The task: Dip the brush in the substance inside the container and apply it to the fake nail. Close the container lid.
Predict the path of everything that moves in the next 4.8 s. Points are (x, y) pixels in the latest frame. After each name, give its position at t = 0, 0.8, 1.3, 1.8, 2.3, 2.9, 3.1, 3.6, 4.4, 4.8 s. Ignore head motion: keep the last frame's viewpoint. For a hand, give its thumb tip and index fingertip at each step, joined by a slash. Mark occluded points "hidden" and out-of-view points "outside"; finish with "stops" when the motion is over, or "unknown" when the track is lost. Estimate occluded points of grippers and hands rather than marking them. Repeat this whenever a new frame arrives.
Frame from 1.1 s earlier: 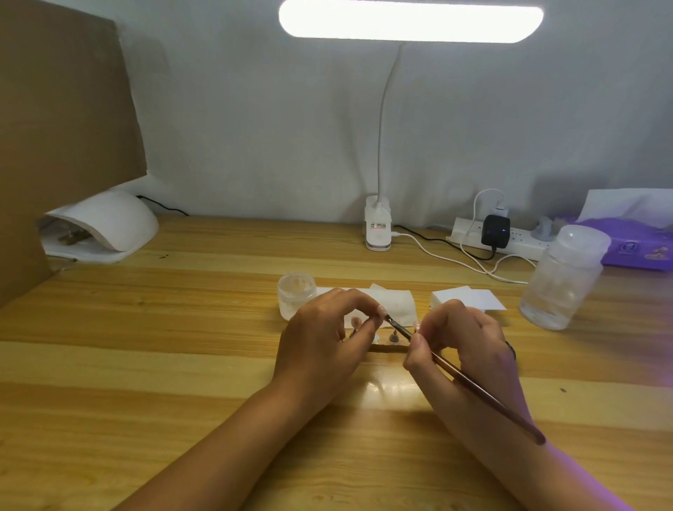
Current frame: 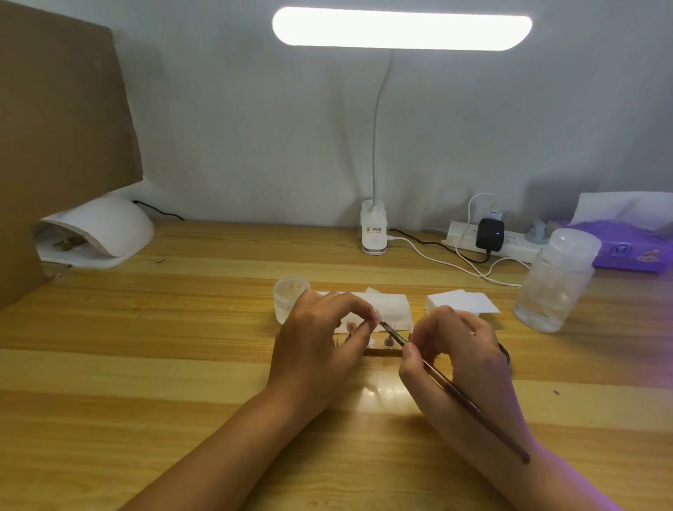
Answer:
thin brown nail brush: (454, 391) (454, 365) (473, 359) (494, 352) (508, 340) (518, 369) (524, 343) (434, 257) (360, 244) (438, 255)
small frosted jar: (290, 298) (290, 298) (290, 298) (290, 298) (290, 298) (294, 279) (335, 289) (337, 288) (310, 289) (280, 297)
black jar lid: (505, 354) (505, 354) (505, 354) (505, 354) (505, 354) (485, 357) (485, 339) (412, 269) (323, 265) (285, 275)
fake nail on a metal peg: (375, 319) (373, 331) stops
left hand: (370, 322)/(375, 317) (375, 336)/(376, 333) (377, 337)/(375, 331) (377, 337)/(375, 331) (368, 314)/(360, 288) (318, 288)/(276, 267) (358, 312)/(323, 271) (361, 321)/(329, 269) (340, 310)/(317, 259) (303, 299)/(273, 275)
right hand: (409, 347)/(411, 347) (410, 352)/(417, 345) (424, 342)/(435, 339) (443, 336)/(456, 337) (480, 299)/(470, 298) (463, 364)/(507, 350) (462, 364)/(506, 326) (413, 298)/(406, 239) (311, 274)/(319, 238) (384, 226)/(388, 212)

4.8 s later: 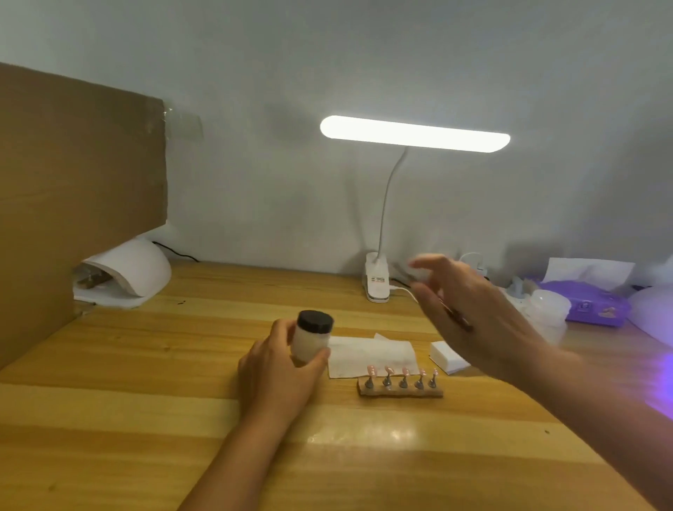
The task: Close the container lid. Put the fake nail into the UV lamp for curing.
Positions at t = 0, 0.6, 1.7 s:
thin brown nail brush: (452, 312) (455, 391) (482, 396)
wooden stand with fake nails: (401, 390) (401, 390) (588, 370)
fake nail on a metal peg: (388, 376) (388, 376) (578, 368)
left hand: (330, 344)/(302, 321) (381, 387)/(362, 349) (352, 373)/(360, 371)
right hand: (416, 290)/(412, 275) (478, 424)/(452, 393) (548, 388)/(632, 321)

